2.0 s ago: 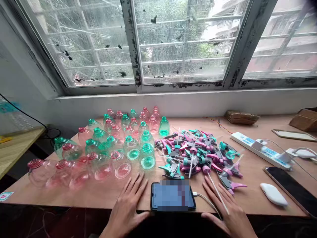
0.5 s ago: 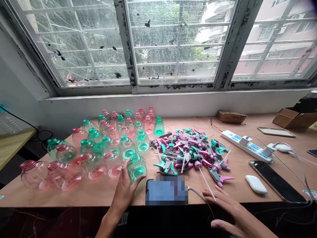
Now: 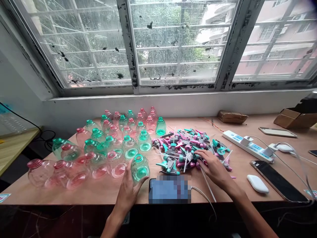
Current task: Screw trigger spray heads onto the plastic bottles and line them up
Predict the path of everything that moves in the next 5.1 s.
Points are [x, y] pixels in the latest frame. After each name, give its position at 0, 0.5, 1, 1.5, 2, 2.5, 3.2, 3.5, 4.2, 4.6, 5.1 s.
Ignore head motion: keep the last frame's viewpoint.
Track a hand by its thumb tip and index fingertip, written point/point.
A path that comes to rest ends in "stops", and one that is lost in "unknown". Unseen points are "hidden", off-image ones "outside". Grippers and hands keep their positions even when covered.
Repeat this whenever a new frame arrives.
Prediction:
green translucent plastic bottle: [140, 169] [140, 169] [141, 170] [149, 170] [153, 165] [153, 164] [150, 163] [150, 163] [163, 168] [165, 171] [168, 171]
teal and gray trigger spray head: hidden hidden [206, 156] [198, 172] [190, 169] [193, 172] [188, 161] [190, 163] [191, 177] [193, 179] [194, 177]
left hand: [145, 174]/[133, 158] [145, 175]/[134, 159] [146, 177]/[135, 161] [150, 178]/[148, 161] [148, 168]/[148, 153] [152, 171]/[145, 154] [150, 167]/[142, 153] [152, 171]/[140, 150] [162, 182]/[151, 155] [162, 186]/[155, 158] [161, 188]/[157, 159]
right hand: [198, 159]/[191, 155] [192, 159]/[184, 156] [211, 154]/[206, 155] [200, 165]/[197, 166] [181, 170]/[181, 163] [198, 167]/[191, 160] [185, 159]/[183, 156] [186, 163]/[191, 159] [183, 177]/[183, 172] stops

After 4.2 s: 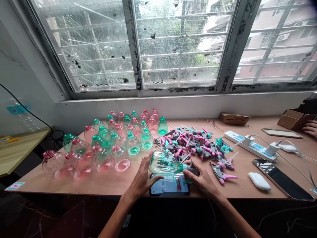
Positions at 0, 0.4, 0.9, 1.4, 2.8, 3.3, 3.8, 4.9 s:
green translucent plastic bottle: [164, 165] [166, 168] [168, 167] [168, 168] [170, 167] [178, 171] [177, 165] [162, 181]
teal and gray trigger spray head: [190, 171] [192, 172] [194, 171] [193, 172] [195, 170] [204, 171] hidden [195, 186]
left hand: [162, 176]/[153, 151] [163, 179]/[156, 153] [161, 179]/[158, 154] [163, 181]/[158, 154] [163, 181]/[154, 153] unknown
right hand: [182, 170]/[183, 167] [184, 172]/[184, 168] [185, 171]/[185, 166] [184, 173]/[184, 167] [187, 170]/[186, 167] [194, 169]/[195, 170] unknown

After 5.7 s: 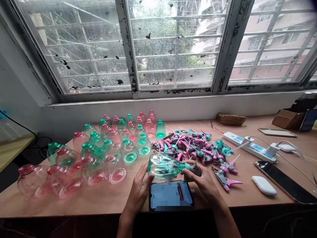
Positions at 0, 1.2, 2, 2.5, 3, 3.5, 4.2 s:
green translucent plastic bottle: [164, 167] [162, 185] [168, 189] [172, 202] [171, 204] [169, 194] [168, 197]
teal and gray trigger spray head: [192, 171] [196, 189] [204, 194] [212, 210] [207, 205] [203, 199] [204, 201]
smartphone with lit screen and white cable: [171, 196] [184, 185] [187, 184] stops
left hand: [154, 174]/[153, 160] [168, 189]/[166, 175] [149, 205]/[155, 170] [163, 230]/[151, 181] [159, 231]/[155, 179] [158, 215]/[152, 172] [160, 221]/[160, 177]
right hand: [182, 170]/[183, 165] [184, 189]/[181, 181] [190, 195]/[189, 186] [197, 214]/[196, 201] [193, 208]/[192, 197] [190, 200]/[189, 192] [190, 203]/[190, 194]

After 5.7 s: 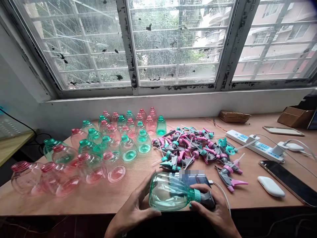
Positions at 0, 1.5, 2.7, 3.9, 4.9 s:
left hand: [160, 211]/[156, 170] [160, 210]/[154, 168] [159, 216]/[154, 169] [158, 212]/[153, 171] [161, 218]/[154, 169]

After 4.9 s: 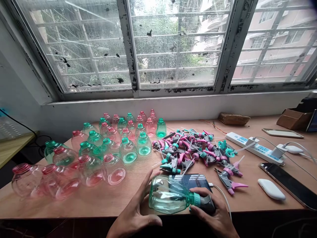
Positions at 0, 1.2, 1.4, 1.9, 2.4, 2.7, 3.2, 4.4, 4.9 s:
teal and gray trigger spray head: [205, 202] [205, 203] [205, 203] [204, 203] [204, 203] [205, 203] [205, 205] [200, 197] [203, 197]
left hand: [161, 221]/[154, 172] [159, 217]/[156, 174] [158, 220]/[154, 172] [159, 225]/[154, 172] [156, 226]/[155, 175] [158, 233]/[154, 174] [157, 217]/[156, 176] [150, 221]/[150, 171] [150, 217]/[151, 172]
right hand: [189, 206]/[189, 195] [190, 207]/[189, 195] [190, 207]/[189, 195] [189, 207]/[189, 196] [190, 206]/[189, 195] [190, 208]/[189, 195] [191, 208]/[190, 196] [187, 200]/[187, 192] unknown

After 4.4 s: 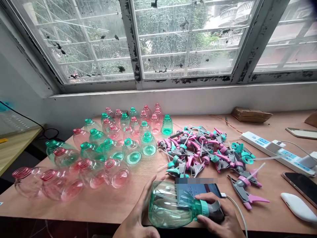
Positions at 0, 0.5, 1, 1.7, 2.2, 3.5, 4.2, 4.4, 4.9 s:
green translucent plastic bottle: [171, 206] [173, 204] [176, 206] [177, 199] [178, 197] [174, 194] [173, 193] [173, 194] [173, 196]
teal and gray trigger spray head: [212, 211] [216, 212] [219, 214] [219, 208] [219, 207] [214, 208] stops
left hand: outside/[156, 177] [157, 236]/[156, 179] outside/[160, 175] [171, 215]/[160, 174] [173, 218]/[160, 172] [172, 214]/[159, 168] [171, 215]/[155, 170] [169, 210]/[156, 169] [167, 213]/[155, 170]

